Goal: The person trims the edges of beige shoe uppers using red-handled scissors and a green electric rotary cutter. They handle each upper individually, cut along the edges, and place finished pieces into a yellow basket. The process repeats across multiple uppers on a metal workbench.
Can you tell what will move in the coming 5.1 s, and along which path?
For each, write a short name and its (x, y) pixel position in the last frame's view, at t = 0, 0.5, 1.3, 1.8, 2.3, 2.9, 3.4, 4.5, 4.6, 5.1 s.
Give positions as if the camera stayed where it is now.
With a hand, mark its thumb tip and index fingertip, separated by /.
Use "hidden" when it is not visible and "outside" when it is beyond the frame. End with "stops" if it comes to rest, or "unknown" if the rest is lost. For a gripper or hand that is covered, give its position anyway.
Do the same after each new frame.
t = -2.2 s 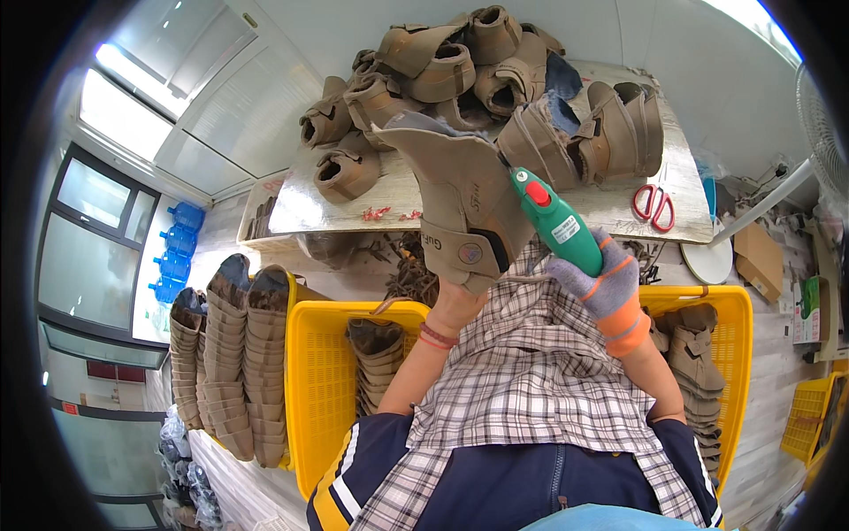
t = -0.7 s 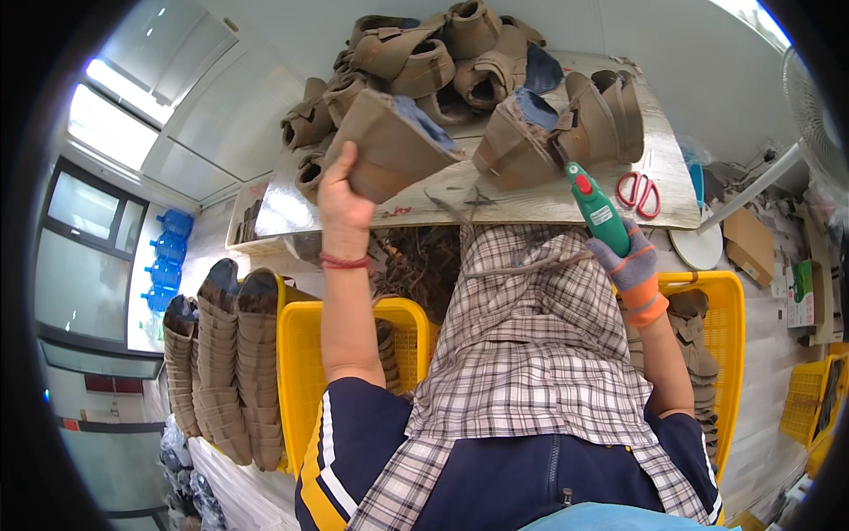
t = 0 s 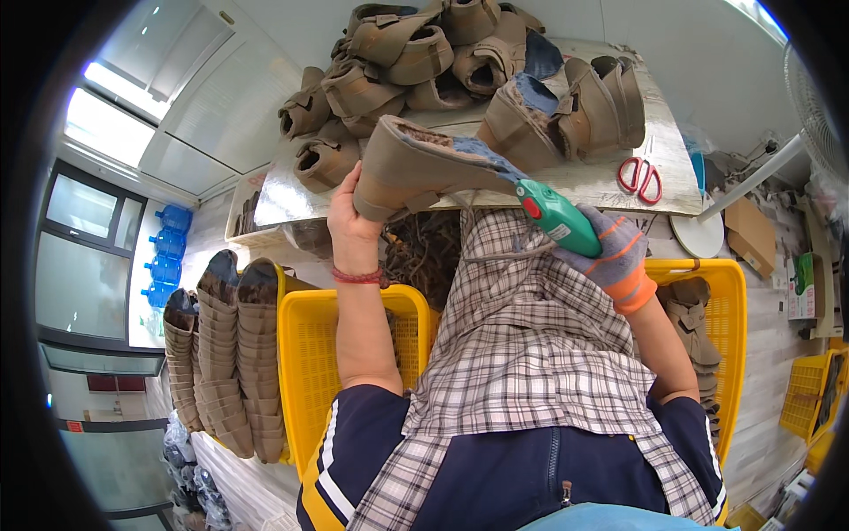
green electric cutter: (557, 218) (550, 218) (526, 212) (538, 198) (555, 188) (554, 174) (607, 206) (576, 206) (562, 212) (562, 223)
beige shoe upper: (422, 167) (427, 177) (421, 158) (419, 138) (452, 156) (477, 194) outside outside stops
beige shoe upper: (515, 126) (515, 126) (515, 126) (515, 126) (515, 126) (515, 126) (515, 126) (407, 167) (410, 177) (439, 183)
left hand: (356, 166)/(368, 154) (366, 174)/(381, 157) (396, 210)/(388, 171) (456, 222)/(458, 203) (476, 240)/(502, 224) (494, 270)/(502, 244) (394, 6)/outside (337, 171)/(350, 159) (335, 179)/(352, 165) (368, 179)/(387, 165)
right hand: (559, 252)/(580, 210) (554, 253)/(575, 207) (528, 255)/(547, 204) (535, 244)/(558, 200) (550, 232)/(566, 205) (556, 216)/(563, 198) (603, 236)/(610, 226) (571, 243)/(593, 206) (564, 245)/(585, 205) (564, 255)/(584, 212)

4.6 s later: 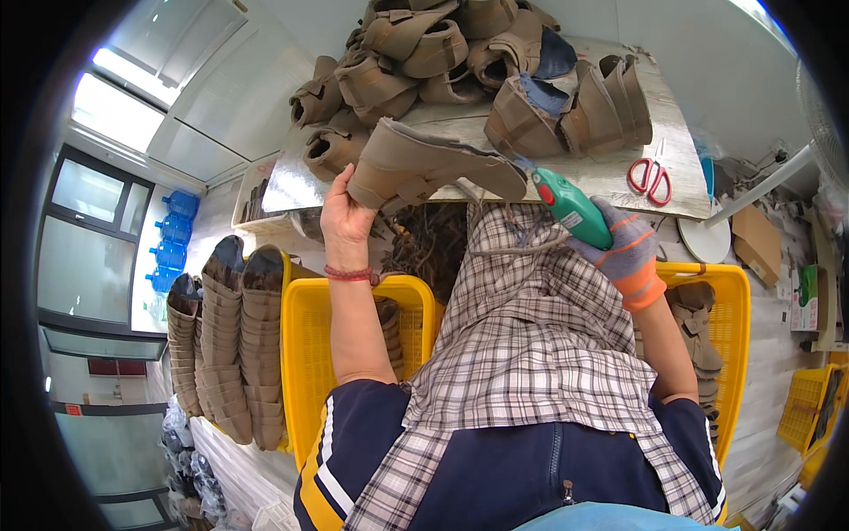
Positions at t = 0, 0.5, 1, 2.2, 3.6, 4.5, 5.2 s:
green electric cutter: (572, 208) (571, 219) (558, 219) (558, 187) (638, 199) (577, 213) (566, 211)
beige shoe upper: (422, 166) (453, 172) (465, 162) (463, 146) hidden hidden hidden
beige shoe upper: (525, 121) (525, 121) (525, 121) (525, 121) (527, 115) (443, 149) (463, 153)
left hand: (346, 168)/(363, 154) (379, 168)/(398, 155) (398, 175)/(410, 153) (468, 243)/(491, 222) (499, 135)/(496, 139) (379, 149)/(390, 143) (405, 145)/(423, 138)
right hand: (573, 241)/(595, 202) (572, 252)/(594, 209) (562, 253)/(583, 209) (554, 232)/(574, 199) (631, 228)/(636, 221) (577, 244)/(604, 203) (568, 243)/(594, 198)

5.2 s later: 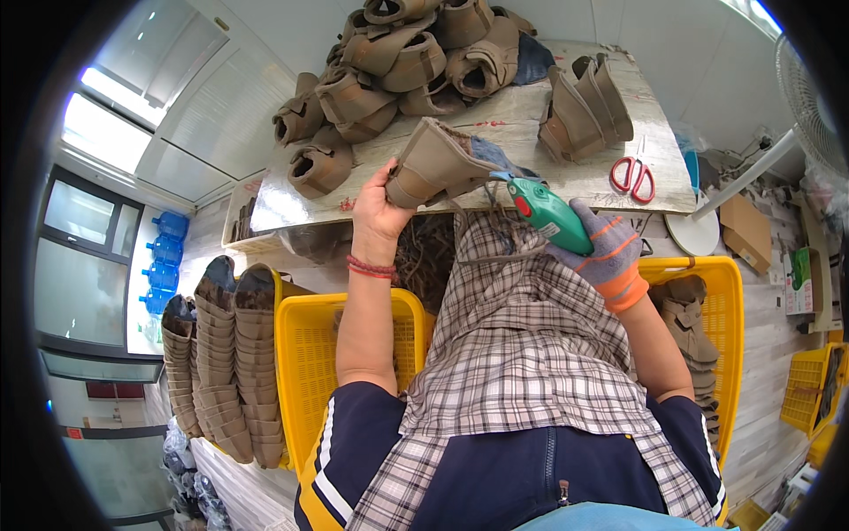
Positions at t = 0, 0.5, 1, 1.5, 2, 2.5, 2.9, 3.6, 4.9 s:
green electric cutter: (549, 216) (542, 212) (543, 195) (555, 185) (563, 177) (602, 195) (617, 221) (661, 221) (569, 216)
beige shoe upper: (444, 166) (445, 150) (449, 136) (465, 139) (487, 170) (345, 54) (299, 120) stops
beige shoe upper: (568, 122) (568, 122) (568, 122) (568, 122) (568, 122) (568, 122) (568, 122) (578, 116) (453, 169)
left hand: (388, 160)/(405, 152) (395, 166)/(410, 141) (461, 204)/(454, 175) (496, 228)/(481, 197) (508, 263)/(501, 234) (378, 117)/(349, 98) (291, 147)/(306, 147) (576, 142)/(568, 146) (386, 166)/(402, 154)
right hand: (553, 248)/(576, 202) (539, 251)/(559, 206) (539, 235)/(558, 199) (553, 225)/(566, 203) (564, 212)/(570, 199) (600, 227)/(605, 217) (614, 251)/(619, 241) (651, 248)/(654, 243) (572, 243)/(593, 198)

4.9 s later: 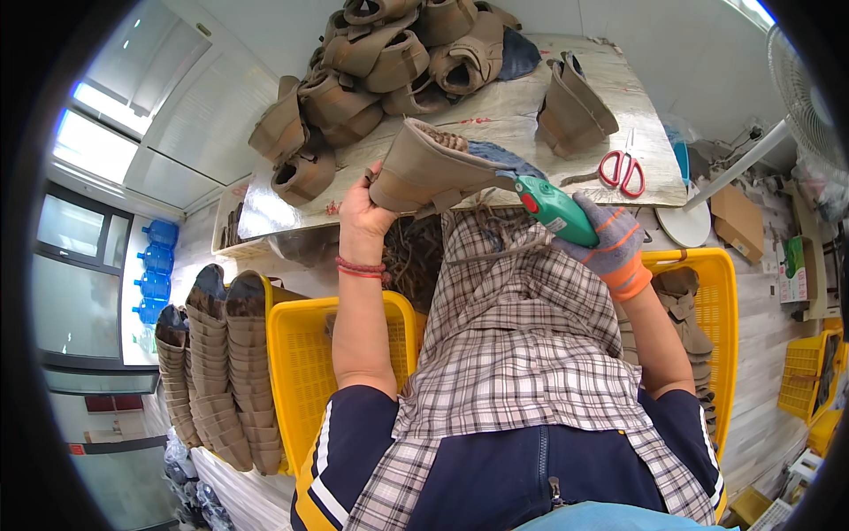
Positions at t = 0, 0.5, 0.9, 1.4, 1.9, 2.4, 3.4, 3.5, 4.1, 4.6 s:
green electric cutter: (556, 212) (543, 205) (526, 197) (527, 182) (549, 171) (619, 196) (661, 206) (661, 211) (634, 176) (554, 206)
beige shoe upper: (438, 169) (440, 155) (429, 137) (419, 127) (455, 152) (487, 225) (378, 151) stops
beige shoe upper: (572, 114) (572, 114) (572, 114) (572, 114) (572, 114) (572, 114) (569, 111) (571, 111) (424, 100) (399, 159)
left hand: (370, 168)/(386, 155) (377, 154)/(400, 137) (388, 169)/(396, 140) (451, 199)/(445, 180) (471, 235)/(470, 213) (450, 258)/(433, 243) (551, 136)/(551, 137) (564, 126)/(557, 124) (389, 99)/(397, 90) (335, 162)/(352, 148)
right hand: (560, 240)/(580, 194) (547, 237)/(569, 190) (525, 238)/(547, 188) (522, 224)/(545, 183) (542, 208)/(560, 186) (612, 226)/(618, 215) (653, 231)/(652, 228) (656, 235)/(653, 237) (623, 208)/(631, 191) (558, 235)/(580, 190)

